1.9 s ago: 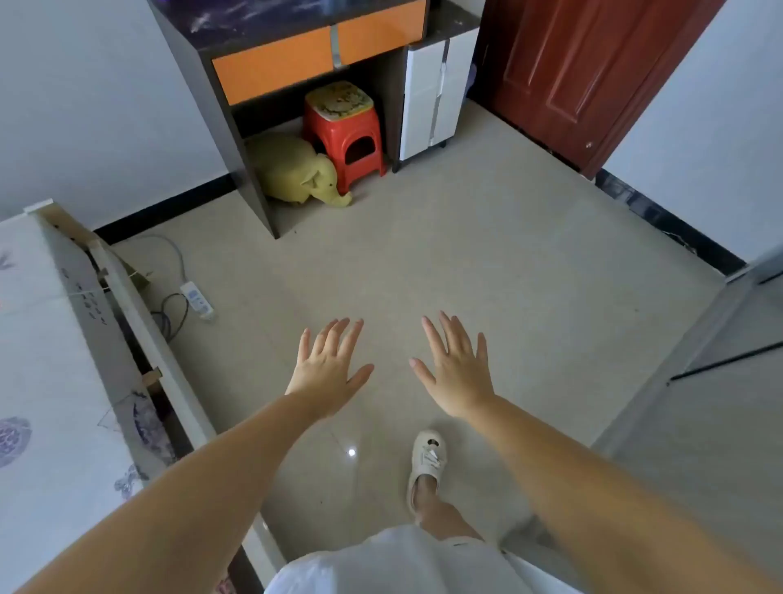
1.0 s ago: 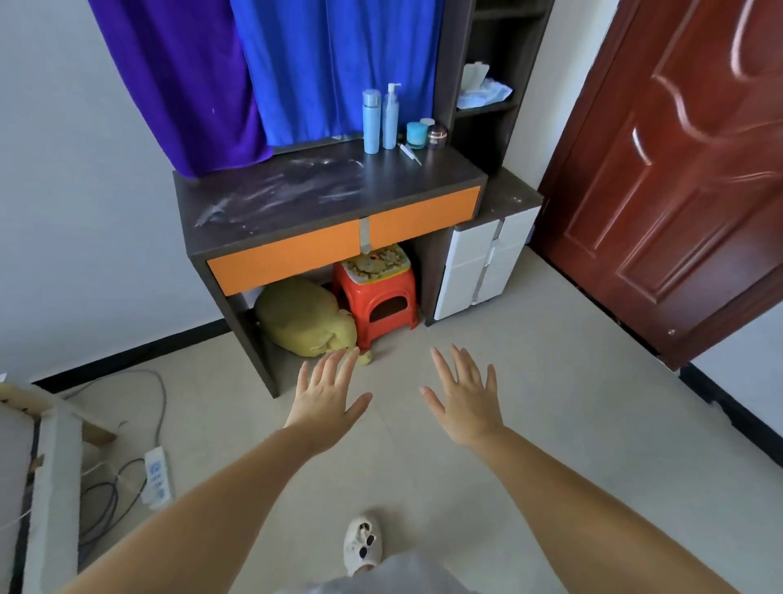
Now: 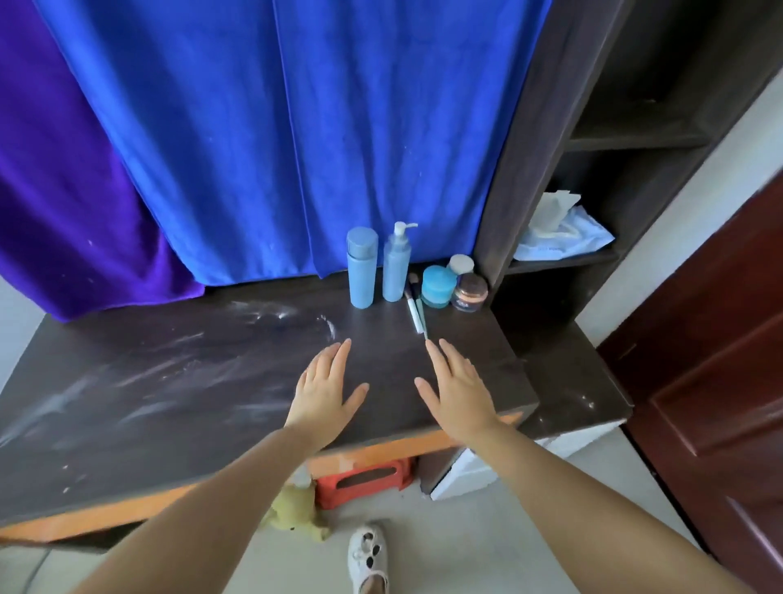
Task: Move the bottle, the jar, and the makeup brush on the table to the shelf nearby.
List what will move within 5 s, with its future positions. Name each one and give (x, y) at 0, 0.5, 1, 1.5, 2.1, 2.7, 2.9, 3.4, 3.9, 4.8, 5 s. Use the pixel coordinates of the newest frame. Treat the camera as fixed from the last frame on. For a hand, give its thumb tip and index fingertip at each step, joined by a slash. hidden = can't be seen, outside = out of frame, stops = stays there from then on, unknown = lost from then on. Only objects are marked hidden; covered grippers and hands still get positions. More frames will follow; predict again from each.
light blue capped bottle: (362, 267) (362, 270) (371, 258) (636, 194) (681, 46) (650, 56) (651, 52) (648, 53) (643, 72) stops
light blue pump bottle: (396, 263) (397, 264) (426, 243) (760, 188) (765, 43) (700, 52) (694, 48) (698, 44) (709, 36) stops
left hand: (366, 381)/(343, 337) (375, 288)/(355, 267) (388, 272)/(375, 261) (673, 216)/(651, 184) (721, 55)/(683, 34) (675, 70)/(654, 37) (675, 66)/(652, 36) (666, 70)/(634, 34) (563, 215)/(566, 189) (437, 309)/(413, 293) (455, 298)/(433, 263)
right hand: (419, 377)/(430, 341) (384, 278)/(403, 263) (413, 254)/(429, 241) (735, 201)/(757, 169) (753, 46)/(768, 30) (684, 75)/(705, 55) (679, 75)/(698, 62) (681, 77)/(697, 73) (614, 211)/(603, 199) (445, 293)/(451, 267) (457, 305)/(466, 270)

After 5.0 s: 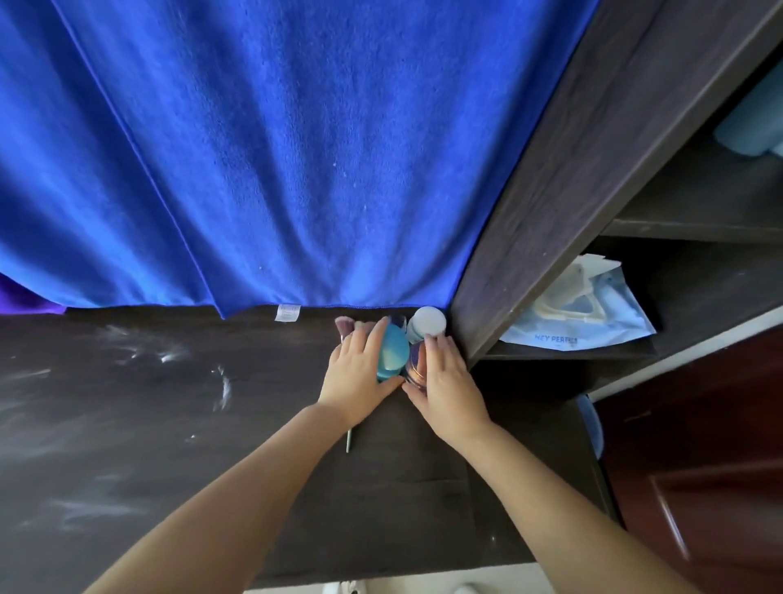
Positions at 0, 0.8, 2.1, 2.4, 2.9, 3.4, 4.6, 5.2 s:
turquoise jar: (391, 350) (612, 328) outside stops
jar with rose-gold lid: (417, 364) (750, 318) outside stops
small white jar: (427, 323) (427, 323) (427, 323) (427, 323) (423, 324) (441, 343) (693, 103) (697, 113)
small square glass bottle with black cap: (398, 321) (398, 321) (398, 321) (398, 321) (394, 326) (397, 340) (744, 164) (737, 165)
left hand: (403, 373)/(384, 315) (642, 391)/(657, 254) (719, 265)/(750, 239) (380, 353)/(389, 351) (396, 331)/(389, 307) (410, 352)/(396, 325) (763, 179)/(736, 127) (326, 388)/(331, 390)
right hand: (404, 383)/(428, 332) (674, 352)/(749, 259) outside/(758, 264) (451, 381)/(443, 346) (412, 342)/(425, 305) (436, 364)/(453, 310) (722, 112)/(708, 77) (461, 388)/(455, 395)

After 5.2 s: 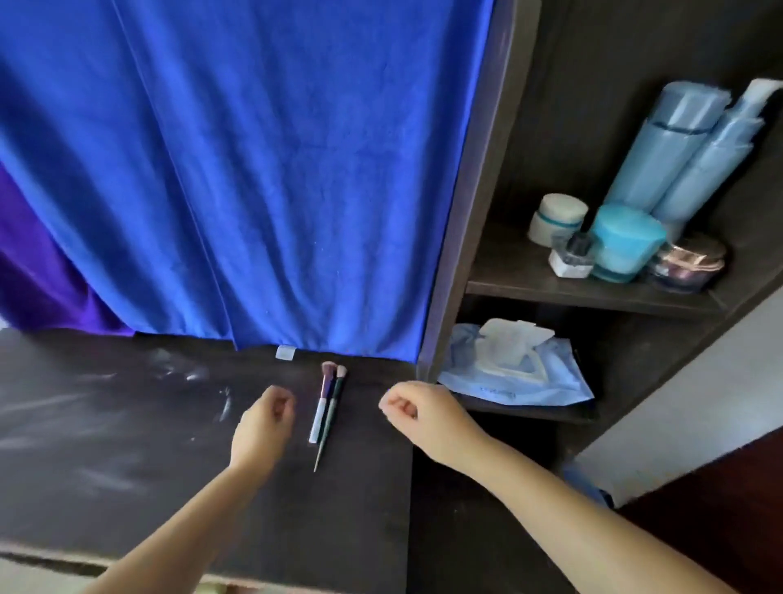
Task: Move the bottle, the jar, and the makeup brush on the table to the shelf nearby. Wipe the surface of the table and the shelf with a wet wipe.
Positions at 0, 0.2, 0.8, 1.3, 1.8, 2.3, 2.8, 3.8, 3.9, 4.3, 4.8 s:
white-handled makeup brush: (322, 402) (322, 402) (311, 388) (516, 300) (509, 244) (509, 254) stops
green-handled makeup brush: (330, 415) (330, 415) (348, 397) (574, 282) (537, 249) (545, 254) (549, 271) stops
white wet wipe: hidden hidden hidden hidden hidden hidden hidden (508, 352) (504, 356) (536, 348) (516, 477)
left hand: (294, 403)/(297, 405) (301, 430)/(297, 432) (300, 421)/(295, 425) (513, 364)/(522, 343) (519, 270)/(504, 264) (526, 266)/(501, 253) (514, 365)/(500, 337) (492, 344)/(488, 352) (494, 346)/(492, 354) (487, 345)/(486, 351) (406, 459)/(411, 455)
right hand: (387, 408)/(383, 414) (332, 422)/(342, 432) (348, 413)/(357, 419) (571, 314)/(575, 318) (550, 252)/(554, 249) (566, 244)/(566, 248) (564, 385)/(549, 380) (519, 359)/(519, 359) (516, 360)/(510, 357) (556, 326)/(542, 325) (506, 408)/(522, 430)

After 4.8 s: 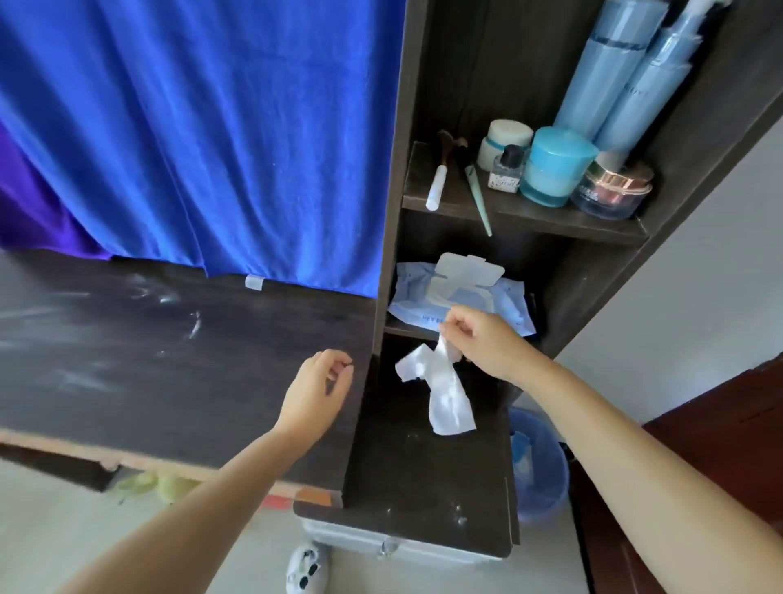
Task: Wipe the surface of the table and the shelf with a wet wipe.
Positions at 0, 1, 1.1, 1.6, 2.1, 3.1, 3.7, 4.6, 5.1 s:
white wet wipe: (440, 383) (306, 416) (290, 415) (297, 421) (253, 423) (225, 333) (215, 334) (90, 386) (60, 390)
left hand: (348, 369)/(353, 365) (232, 378)/(239, 369) (208, 401)/(216, 387) (193, 409)/(199, 389) (178, 396)/(187, 377) (177, 400)/(183, 382) (168, 394)/(173, 360) outside/(8, 339) outside/(9, 339)
right hand: (439, 324)/(451, 343) (347, 367)/(366, 353) (303, 378)/(325, 351) (272, 417)/(289, 401) (233, 421)/(245, 393) (201, 324)/(214, 300) (195, 322)/(208, 298) (64, 380)/(95, 357) (34, 379)/(80, 359)

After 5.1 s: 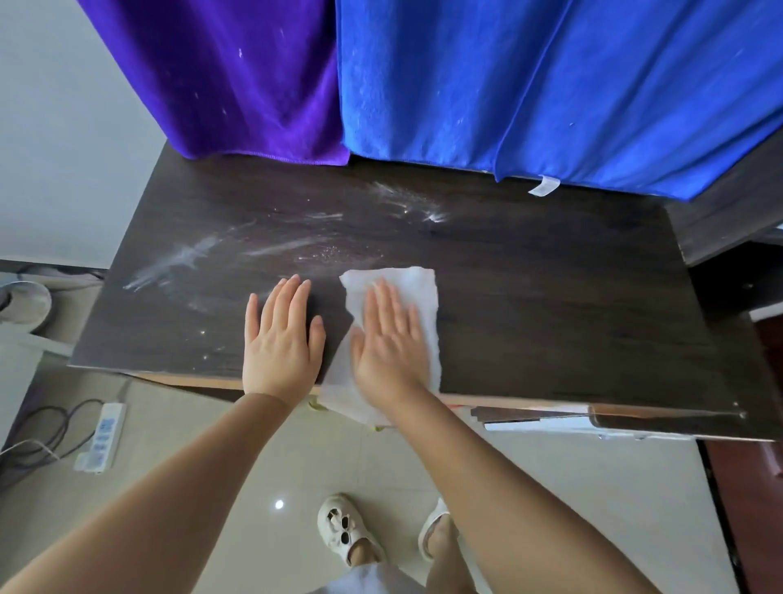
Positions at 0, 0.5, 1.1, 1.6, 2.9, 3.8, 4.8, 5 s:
white wet wipe: (384, 340) (544, 282) (523, 249) (356, 248) (237, 254) (158, 334) (229, 192) (159, 238)
left hand: (314, 316)/(301, 286) (312, 318)/(304, 295) (316, 316)/(305, 295) (315, 317)/(305, 296) (103, 276)/(105, 254) (69, 272)/(118, 266) (123, 282)/(107, 253) (57, 271)/(64, 253)
right hand: (362, 332)/(375, 302) (534, 253)/(556, 234) (504, 225)/(516, 203) (333, 242)/(320, 209) (213, 235)/(230, 200) (119, 335)/(135, 304) (199, 163)/(208, 136) (120, 225)/(134, 190)

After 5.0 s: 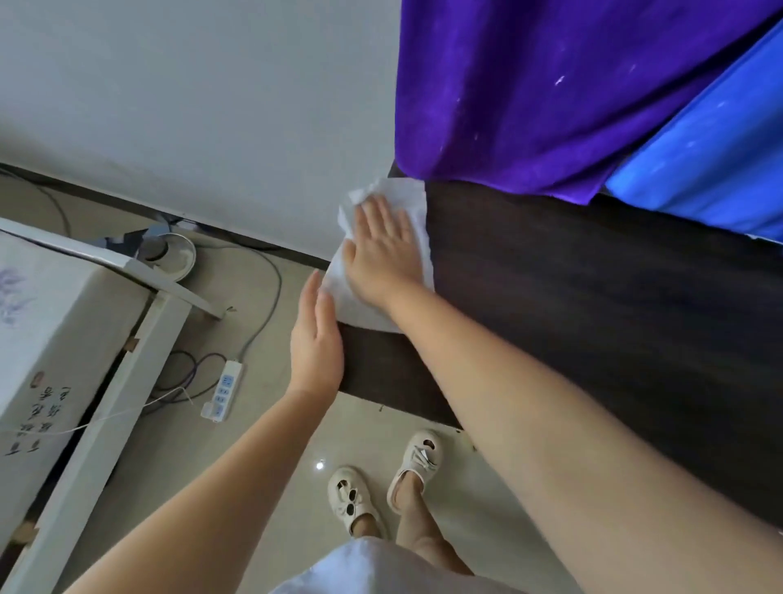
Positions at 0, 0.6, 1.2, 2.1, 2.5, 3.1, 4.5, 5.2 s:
white wet wipe: (380, 254) (564, 376) (708, 453) outside outside outside outside outside
left hand: (321, 289)/(318, 266) (370, 345)/(353, 306) (567, 437)/(543, 390) outside outside outside outside outside
right hand: (353, 237)/(365, 201) (558, 339)/(590, 314) (693, 436)/(685, 381) outside outside outside outside outside

